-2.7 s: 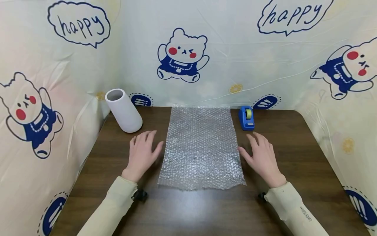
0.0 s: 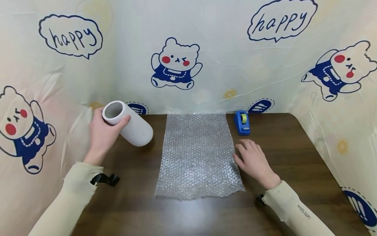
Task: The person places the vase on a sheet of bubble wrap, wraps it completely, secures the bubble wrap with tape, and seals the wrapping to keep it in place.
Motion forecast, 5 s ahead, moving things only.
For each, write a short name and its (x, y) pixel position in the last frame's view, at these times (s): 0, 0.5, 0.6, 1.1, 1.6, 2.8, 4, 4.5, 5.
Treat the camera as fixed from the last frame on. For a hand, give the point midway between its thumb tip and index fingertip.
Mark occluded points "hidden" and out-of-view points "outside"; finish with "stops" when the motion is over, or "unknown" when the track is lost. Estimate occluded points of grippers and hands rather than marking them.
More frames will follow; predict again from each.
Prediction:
white ceramic vase: (129, 125) (157, 131) (163, 133) (189, 143) (199, 146) (202, 162) (201, 167) stops
left hand: (113, 113) (140, 121) (146, 123) (173, 133) (182, 137) (181, 161) (182, 167) (182, 167) (181, 195)
right hand: (231, 151) (225, 150) (223, 150) (207, 152) (207, 151) (212, 163) (210, 167) stops

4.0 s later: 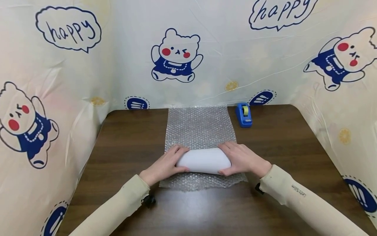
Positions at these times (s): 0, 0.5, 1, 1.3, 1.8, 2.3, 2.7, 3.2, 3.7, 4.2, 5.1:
left hand: (184, 160) (185, 160) (184, 188) (184, 190) (184, 185) (185, 174) (184, 170) (185, 167) (185, 166) (185, 166) (183, 160)
right hand: (213, 160) (213, 160) (213, 159) (213, 159) (213, 159) (213, 160) (212, 159) (205, 162) (205, 162) (205, 161) (205, 158)

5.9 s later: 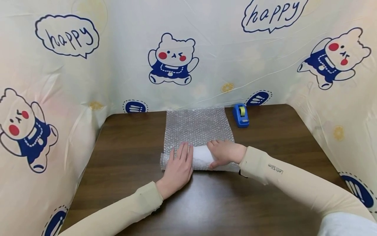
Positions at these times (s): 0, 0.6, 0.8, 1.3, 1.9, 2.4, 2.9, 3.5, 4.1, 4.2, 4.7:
left hand: (187, 156) (192, 159) (190, 160) (191, 164) (189, 162) (190, 164) (192, 169) (191, 152) (189, 149) (189, 151) (192, 159)
right hand: (203, 158) (204, 157) (204, 158) (204, 154) (197, 163) (196, 158) stops

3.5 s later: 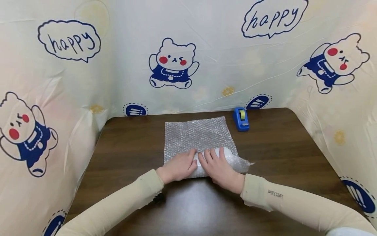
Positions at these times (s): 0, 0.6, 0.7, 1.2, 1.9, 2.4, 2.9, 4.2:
left hand: (191, 156) (189, 153) (190, 155) (192, 163) stops

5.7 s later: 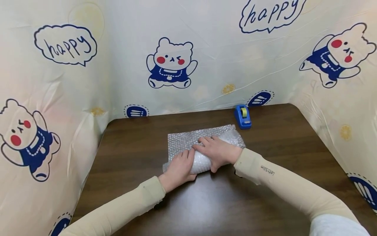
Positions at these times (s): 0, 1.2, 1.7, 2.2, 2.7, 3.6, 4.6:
right hand: (196, 160) (205, 161) (204, 160) (203, 159) (202, 156) (201, 151) (202, 161)

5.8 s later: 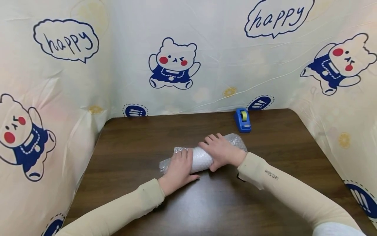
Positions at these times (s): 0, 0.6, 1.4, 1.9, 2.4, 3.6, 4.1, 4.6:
white ceramic vase: (203, 157) (202, 154) (206, 159) (207, 161) (206, 160) (205, 155) (205, 152) (205, 150)
left hand: (190, 164) (187, 160) (189, 164) (189, 167) (192, 165) (191, 162) (187, 157) (187, 154)
right hand: (199, 157) (198, 156) (196, 165) (200, 165) (201, 162) (199, 155) stops

